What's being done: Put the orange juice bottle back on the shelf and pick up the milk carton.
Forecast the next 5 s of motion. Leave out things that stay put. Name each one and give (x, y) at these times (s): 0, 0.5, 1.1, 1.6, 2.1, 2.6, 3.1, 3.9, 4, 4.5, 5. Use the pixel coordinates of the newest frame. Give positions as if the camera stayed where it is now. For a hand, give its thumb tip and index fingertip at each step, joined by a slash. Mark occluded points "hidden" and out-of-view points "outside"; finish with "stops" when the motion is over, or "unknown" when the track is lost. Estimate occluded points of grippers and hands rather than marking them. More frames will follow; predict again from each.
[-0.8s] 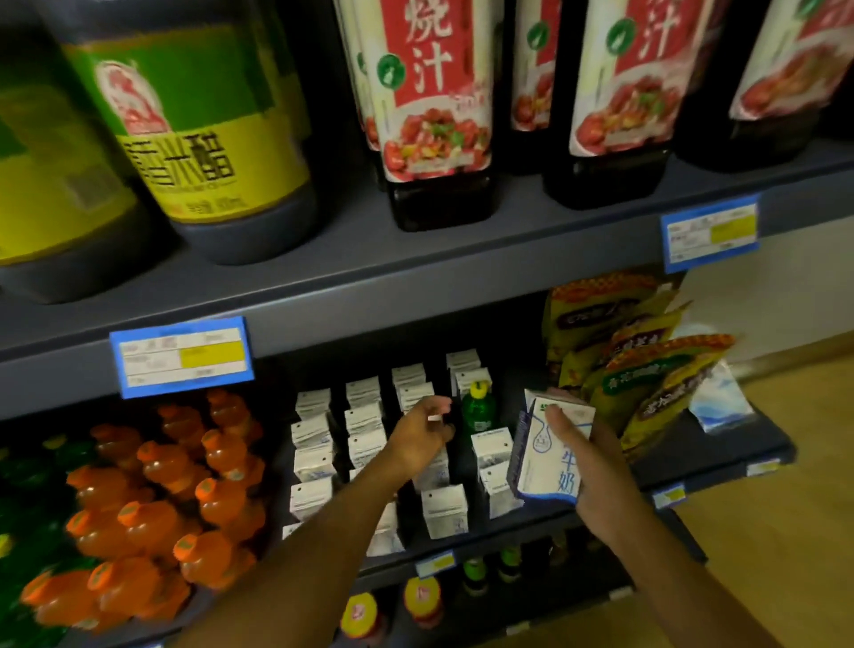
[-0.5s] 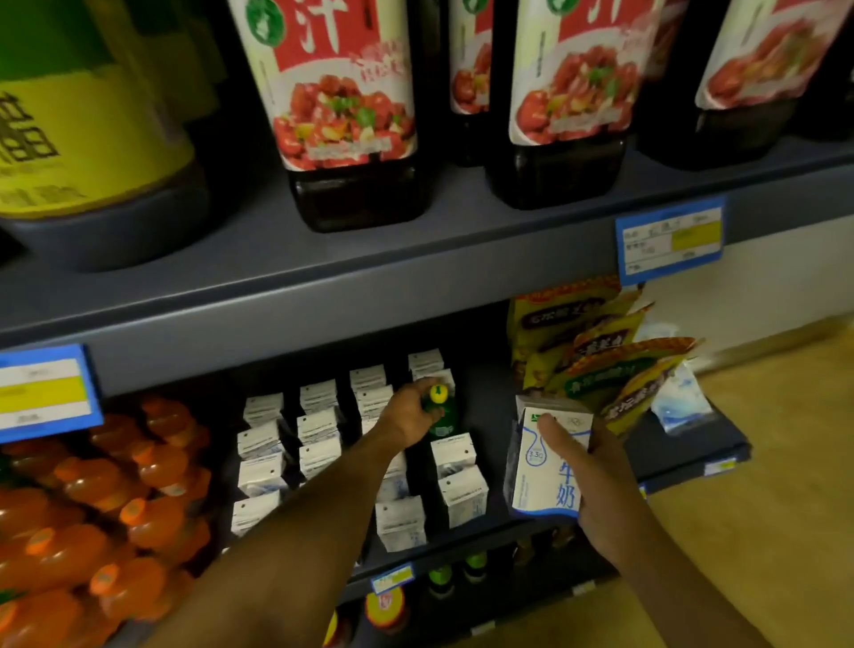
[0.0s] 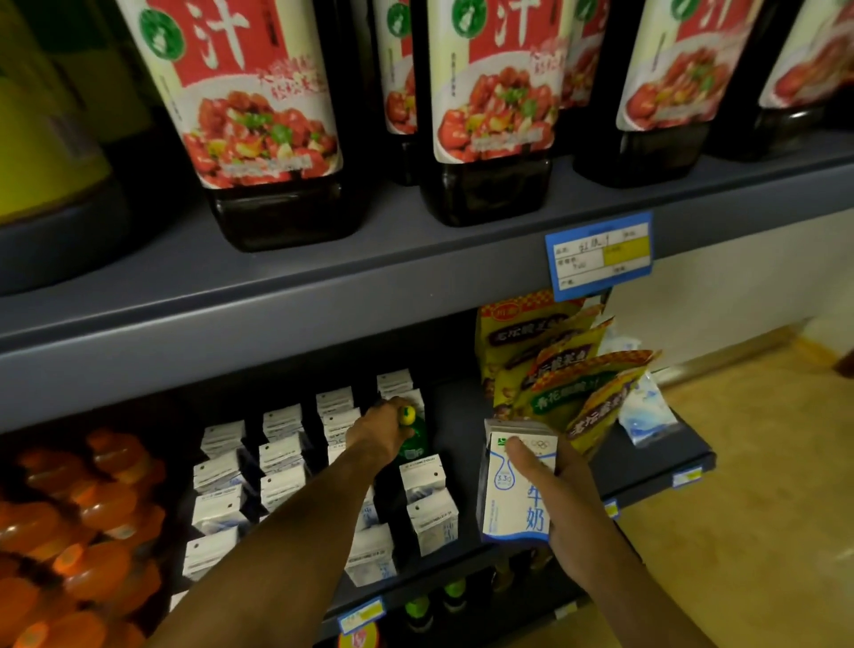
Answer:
green soda bottle with yellow cap: (411, 433) (407, 422) (274, 443) (231, 516) (218, 529) (220, 528) (119, 541) outside outside outside outside
white and blue milk carton: (518, 481) (526, 466) (453, 404) (420, 418) (419, 439) (419, 439) (419, 439) (419, 439) (419, 439) hidden hidden
left hand: (413, 428)/(408, 406) (405, 402)/(397, 386) (246, 368)/(273, 368) (212, 437)/(242, 435) (214, 455)/(233, 464) (215, 452)/(237, 454) (89, 474)/(140, 455) outside outside outside outside
right hand: (507, 454)/(505, 430) (519, 433)/(517, 420) (432, 377)/(447, 361) (411, 414)/(418, 391) (418, 445)/(419, 414) (410, 428)/(419, 403) (94, 577)/(118, 460) outside outside outside outside

